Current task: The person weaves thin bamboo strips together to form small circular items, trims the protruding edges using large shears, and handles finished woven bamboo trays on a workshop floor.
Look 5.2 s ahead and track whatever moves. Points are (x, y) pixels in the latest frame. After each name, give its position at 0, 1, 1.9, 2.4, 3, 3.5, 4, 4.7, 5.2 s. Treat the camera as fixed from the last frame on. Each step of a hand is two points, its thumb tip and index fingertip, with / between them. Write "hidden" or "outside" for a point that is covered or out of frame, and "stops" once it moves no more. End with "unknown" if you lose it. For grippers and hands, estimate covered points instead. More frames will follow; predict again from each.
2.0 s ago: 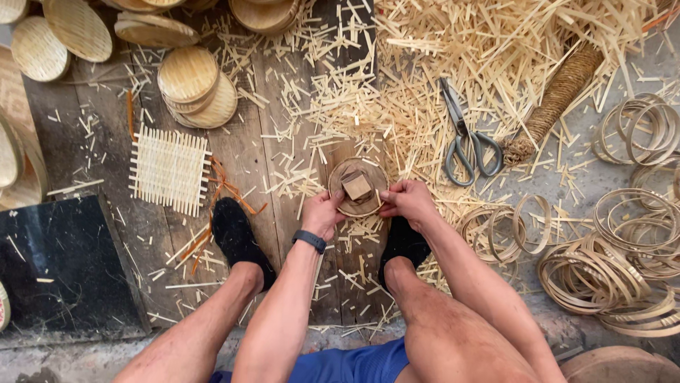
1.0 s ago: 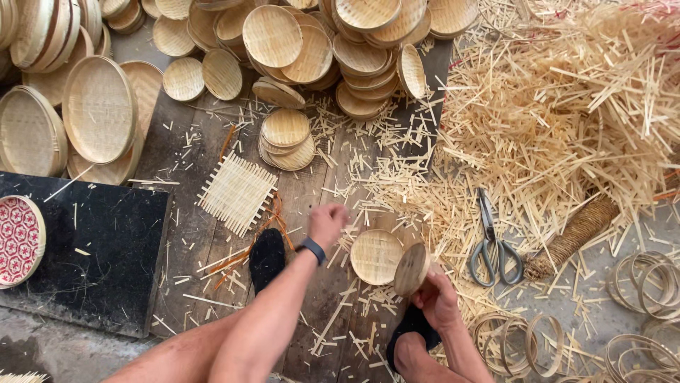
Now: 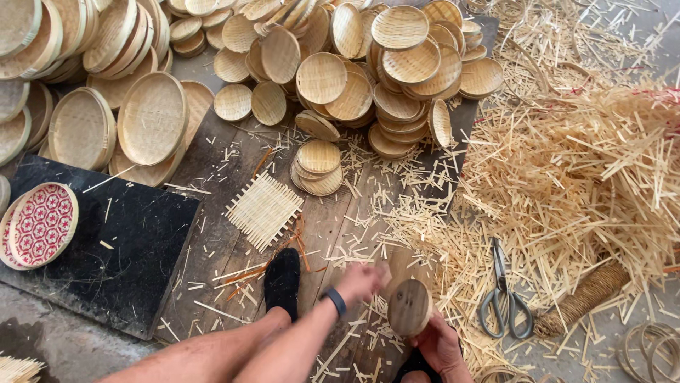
round wooden mold with block handle: (409, 307) (400, 280) hidden hidden hidden hidden hidden hidden hidden
square woven bamboo mat: (263, 211) (264, 206) (413, 275) (410, 279) (415, 275) (426, 269) (466, 320) stops
thin bamboo rim ring: hidden hidden hidden hidden hidden outside outside (497, 289) (487, 250)
left hand: (387, 266)/(380, 283) (277, 229)/(276, 231) (386, 277)/(373, 258) (384, 278)/(379, 269) (388, 272)/(385, 265) (397, 255)/(372, 233) (448, 256)/(440, 236) (464, 271)/(486, 276) (470, 263)/(477, 255)
right hand: (434, 313)/(417, 296) (420, 303)/(415, 297) (433, 296)/(438, 294) (431, 298)/(437, 298) (519, 309)/(520, 308) outside outside (554, 283)/(548, 274) (475, 288)/(489, 268)

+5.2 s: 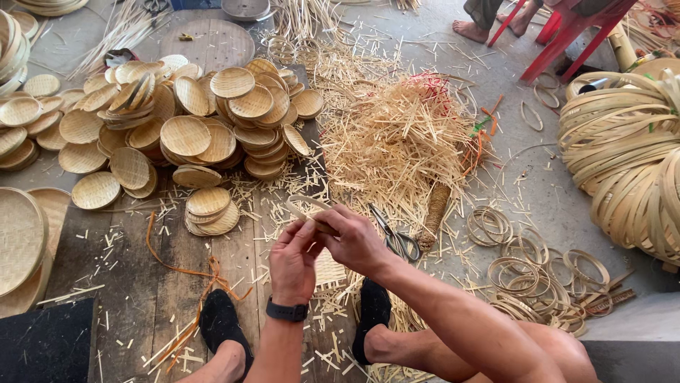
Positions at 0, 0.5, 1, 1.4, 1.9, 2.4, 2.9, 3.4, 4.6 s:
thin bamboo rim ring: (308, 209) (327, 269) (344, 291) (343, 296) (317, 259) (320, 264) (318, 256) (314, 268) (314, 270)
left hand: (305, 224)/(307, 218) (304, 230)/(305, 238) (293, 223)/(312, 258) (288, 225)/(306, 261) (277, 230)/(281, 241) (296, 234)/(296, 248) (292, 231)/(293, 246) (294, 236)/(294, 251) (291, 271)/(288, 269)
right hand: (314, 235)/(314, 217) (317, 236)/(320, 225) (314, 261)/(314, 250) (317, 262)/(311, 250) (338, 218)/(327, 227) (333, 227)/(330, 244) (340, 222)/(334, 241) (327, 230)/(340, 250) (335, 259)/(337, 256)

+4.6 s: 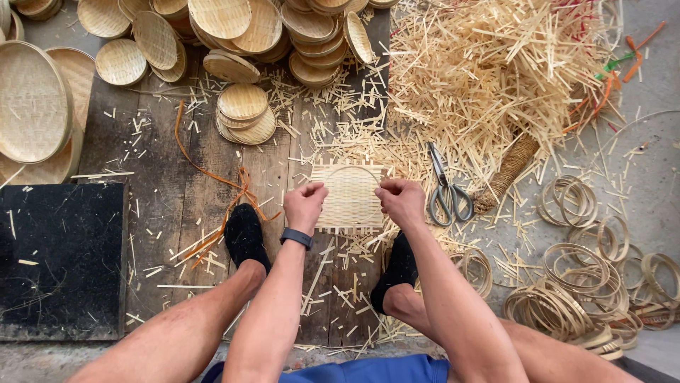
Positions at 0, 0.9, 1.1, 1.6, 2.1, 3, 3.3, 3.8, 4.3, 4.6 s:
thin bamboo rim ring: (351, 195) (347, 197) (344, 200) (346, 196) (344, 196) (342, 204) (339, 205) (349, 210) (349, 209) (355, 211)
left hand: (325, 189)/(322, 185) (323, 192)/(318, 188) (318, 194)/(296, 184) (323, 190)/(317, 191) (320, 191)/(314, 187) (318, 199)/(312, 193) (316, 202)/(311, 198) (325, 205)/(320, 204) (325, 207)/(321, 203) (341, 189)/(339, 186)
right hand: (378, 191)/(380, 187) (373, 196)/(375, 191) (373, 194)/(388, 183) (374, 197)/(375, 198) (373, 197)/(374, 193) (367, 202)/(371, 198) (364, 204)/(368, 200) (374, 204)/(375, 202) (372, 201)/(375, 199) (365, 210)/(366, 230)

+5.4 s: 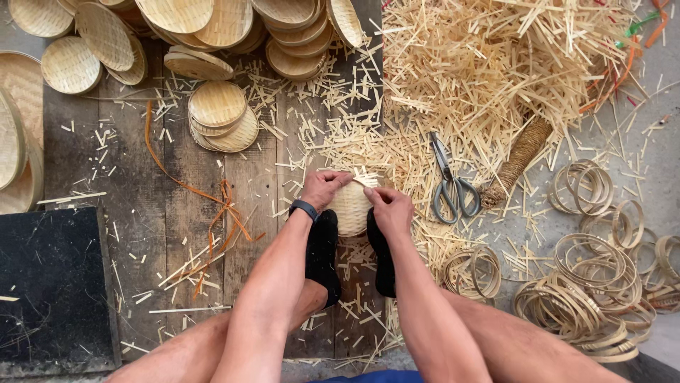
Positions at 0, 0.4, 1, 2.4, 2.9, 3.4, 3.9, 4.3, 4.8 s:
round wooden mold with block handle: hidden hidden hidden (354, 198) (354, 201) (362, 201) (362, 207) (365, 209) (358, 202)
large metal shears: (448, 179) (448, 179) (448, 179) (436, 201) (416, 223) (406, 208) (410, 203) stops
left hand: (351, 177)/(349, 175) (346, 176)/(346, 175) (325, 186)/(323, 190) (354, 211)/(367, 184) (356, 214)/(364, 192) (372, 214)/(356, 189) (363, 217)/(361, 194) (362, 221)/(369, 195) (366, 214)/(368, 191)
right hand: (369, 191)/(373, 195) (364, 190)/(368, 194) (338, 176)/(345, 175) (424, 223)/(431, 233) (400, 236)/(405, 249) (411, 226)/(431, 216) (427, 208)/(437, 208) (426, 211)/(434, 207) (426, 208)/(432, 199)

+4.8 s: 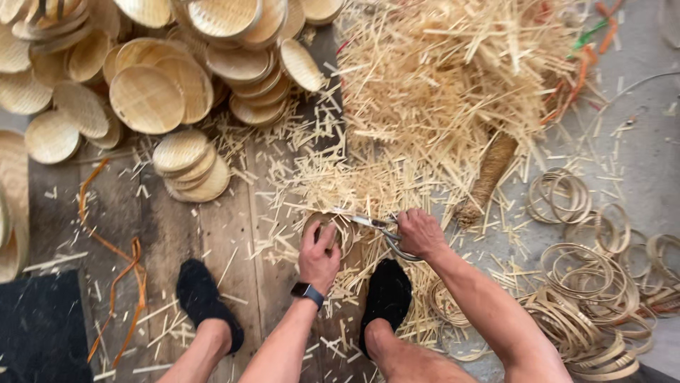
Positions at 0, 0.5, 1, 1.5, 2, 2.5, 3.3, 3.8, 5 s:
round wooden mold with block handle: (325, 234) (322, 236) (324, 236) (326, 241) (322, 241) (327, 244) (331, 243) (333, 238) (338, 250)
large metal shears: (380, 226) (378, 227) (375, 225) (374, 228) (367, 226) (365, 228) (396, 221) (384, 220) (430, 207)
left hand: (335, 245)/(333, 223) (325, 248)/(324, 225) (336, 254)/(312, 219) (325, 256)/(326, 228) (338, 252)/(335, 227) (335, 257)/(330, 231) (326, 254)/(342, 232) (325, 252)/(341, 229) (323, 233)/(319, 225)
right hand: (399, 231)/(405, 221) (392, 232)/(404, 229) (392, 232)/(407, 227) (393, 233)/(406, 223) (384, 231)/(398, 220) (378, 237)/(395, 216) (396, 234)/(416, 231) (394, 228)/(410, 223) (350, 232)/(354, 232)

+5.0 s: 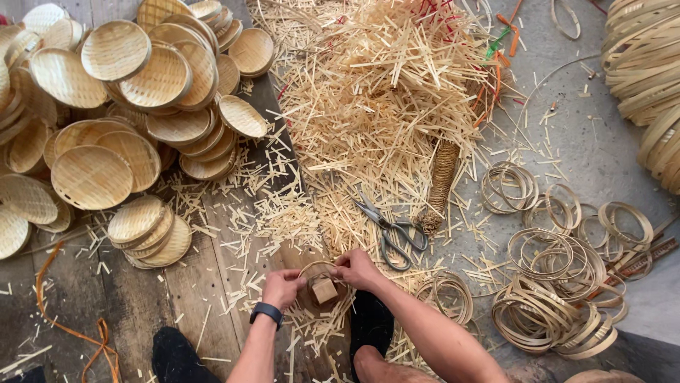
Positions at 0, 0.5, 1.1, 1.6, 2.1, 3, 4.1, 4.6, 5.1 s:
round wooden mold with block handle: (323, 290) (323, 290) (310, 275) (306, 270) (310, 272) (315, 275) (330, 299) (320, 287) (320, 287)
thin bamboo rim ring: (321, 280) (316, 285) (310, 276) (307, 271) (305, 268) hidden hidden hidden hidden
small round woven bamboo tray: hidden hidden (310, 279) (307, 273) (303, 267) (305, 270) (247, 288) (288, 276) (293, 275)
left hand: (305, 279)/(301, 272) (301, 282)/(295, 279) (295, 291)/(298, 290) (296, 287)/(297, 286) (297, 285)/(287, 274) (293, 261)/(294, 254) (210, 279)/(223, 277) (259, 261)/(265, 258) (303, 268)/(279, 263)
right hand: (331, 271)/(335, 270) (330, 273)/(335, 275) (329, 273)/(332, 274) (327, 275)/(330, 278) (324, 270)/(336, 262) (321, 282)/(328, 271) (346, 292)/(346, 273) (346, 282)/(347, 275) (343, 278)/(346, 276)

